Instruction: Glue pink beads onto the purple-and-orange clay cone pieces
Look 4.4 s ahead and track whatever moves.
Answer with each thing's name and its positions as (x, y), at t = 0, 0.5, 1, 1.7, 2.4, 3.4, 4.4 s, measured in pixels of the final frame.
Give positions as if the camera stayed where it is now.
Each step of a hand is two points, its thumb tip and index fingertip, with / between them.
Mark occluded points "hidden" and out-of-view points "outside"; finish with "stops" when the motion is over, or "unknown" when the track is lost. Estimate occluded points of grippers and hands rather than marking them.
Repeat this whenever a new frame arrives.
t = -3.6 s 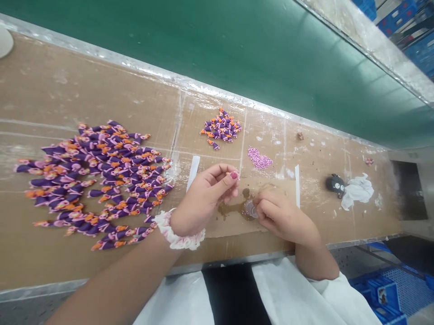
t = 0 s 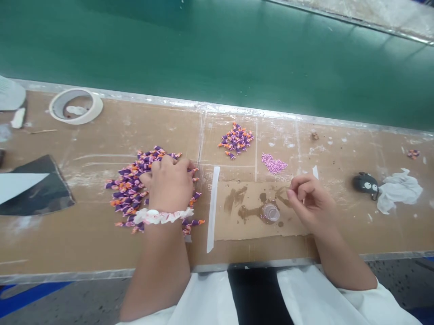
purple-and-orange clay cone: hidden (226, 167) (254, 182) (263, 192) (271, 196) (259, 184) (273, 203)
thin wooden glue stick: (282, 197) (282, 187) (280, 189) (277, 193) hidden (274, 201) (280, 208)
left hand: (190, 171)/(195, 173) (223, 169)/(228, 169) (259, 186)/(252, 180) (263, 195)/(265, 195) (273, 201)/(272, 207) (261, 188)/(269, 184) (279, 205)/(269, 201)
right hand: (289, 191)/(302, 205) (290, 180)/(292, 185) (281, 176)/(277, 176) (283, 185)/(282, 189) (276, 202)/(272, 204) (283, 211)/(286, 217) (285, 212)/(297, 222)

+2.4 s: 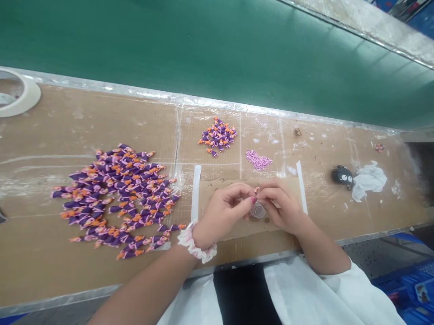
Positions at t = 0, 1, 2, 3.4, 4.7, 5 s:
purple-and-orange clay cone: (256, 194) (243, 182) (257, 201) (223, 152) hidden hidden
thin wooden glue stick: hidden (259, 199) (265, 206) (265, 201) hidden hidden
left hand: (258, 199)/(257, 205) (246, 186)/(253, 182) (263, 203)/(253, 199) (230, 154)/(219, 155) (250, 193)/(236, 189) (255, 191)/(244, 189)
right hand: (261, 200)/(257, 203) (268, 208)/(271, 214) (269, 210)/(281, 219) (271, 204)/(271, 208) (266, 172)/(262, 173) (266, 170)/(262, 173)

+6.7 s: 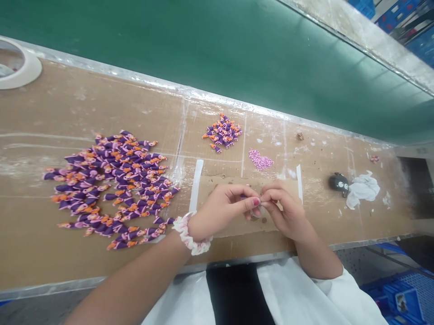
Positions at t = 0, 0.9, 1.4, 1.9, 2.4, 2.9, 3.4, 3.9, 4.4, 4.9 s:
small pile of purple-and-orange clay cones: (223, 132) (223, 132) (223, 132) (223, 132) (223, 132) (223, 132) (223, 132) (223, 132) (233, 134) (257, 81)
purple-and-orange clay cone: (258, 204) (262, 202) (246, 186) (240, 177) (257, 197) (263, 204) (261, 207) hidden hidden hidden
thin wooden glue stick: hidden hidden (265, 194) (254, 202) (268, 197) (266, 207) (264, 209) (277, 202) hidden hidden
left hand: (265, 202)/(262, 209) (263, 199)/(263, 210) (251, 185)/(260, 176) (250, 177)/(247, 180) (266, 193)/(256, 197) (269, 203)/(259, 207) (269, 204)/(255, 209) (230, 163)/(229, 167) (230, 141)/(229, 121) (245, 87)/(243, 76)
right hand: (265, 202)/(262, 205) (266, 206)/(274, 211) (273, 203)/(281, 206) (264, 214)/(265, 222) (272, 206)/(288, 216) (269, 210)/(282, 223) (265, 213)/(275, 229) (283, 198)/(288, 209) (296, 194)/(301, 206) (297, 194)/(299, 206)

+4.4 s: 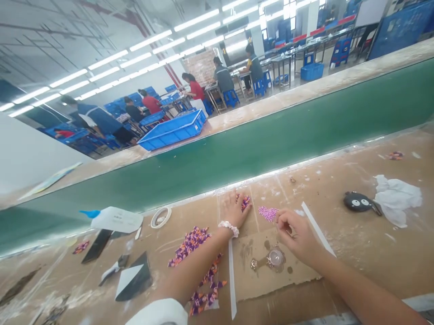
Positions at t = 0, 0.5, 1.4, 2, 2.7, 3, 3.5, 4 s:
small pile of purple-and-orange clay cones: (243, 201) (244, 168) (241, 177) stops
purple-and-orange clay cone: hidden hidden hidden (224, 256) (255, 246) (248, 236) (251, 235) (262, 237)
left hand: (249, 205)/(244, 193) (246, 169)/(243, 165) (205, 283)/(186, 252) (222, 257)/(224, 258) (256, 247)/(258, 252) (250, 235)/(250, 239) (251, 233)/(248, 225) (264, 234)/(265, 236)
right hand: (282, 226)/(283, 234) (283, 226)/(282, 234) (279, 224)/(276, 225) (278, 222)/(274, 223) (263, 246)/(257, 242) (278, 220)/(274, 221) (278, 217)/(278, 222) (265, 231)/(268, 236)

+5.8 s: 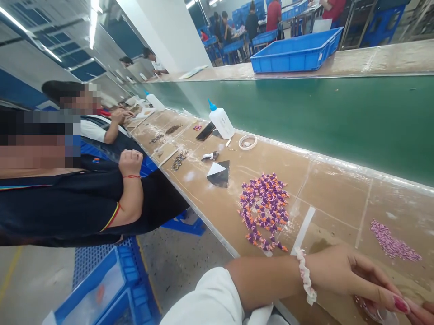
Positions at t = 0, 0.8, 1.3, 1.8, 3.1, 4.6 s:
purple-and-orange clay cone: hidden hidden hidden hidden (367, 240) (400, 297)
thin wooden glue stick: hidden hidden hidden hidden (382, 285) (408, 316)
left hand: (410, 317)/(406, 307) (430, 316)/(413, 318) (421, 319)/(414, 324) (420, 311)/outside (384, 249)/(366, 235) (423, 312)/(388, 298)

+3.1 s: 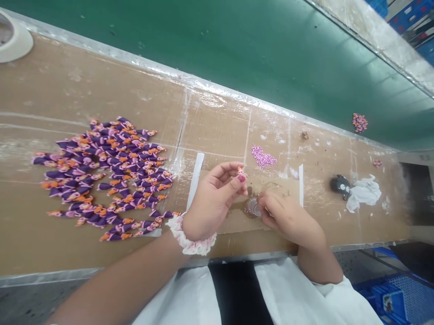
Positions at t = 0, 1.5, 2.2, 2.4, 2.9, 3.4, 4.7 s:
purple-and-orange clay cone: (241, 174) (262, 207) (228, 149) (221, 133) stops
purple-and-orange clay cone: hidden hidden hidden hidden hidden (190, 158) (245, 192)
thin wooden glue stick: (256, 197) (267, 212) (272, 195) (272, 197) (269, 195) (270, 195) hidden
left hand: (252, 177)/(243, 168) (272, 210)/(257, 209) (233, 152)/(224, 149) (219, 146)/(210, 126) (163, 183)/(165, 189) (194, 161)/(192, 166) (255, 185)/(246, 183)
right hand: (264, 208)/(262, 215) (270, 216)/(282, 237) (278, 201)/(291, 220) (278, 202)/(291, 221) (275, 201)/(290, 220) (275, 197)/(285, 211) (270, 169)/(265, 170)

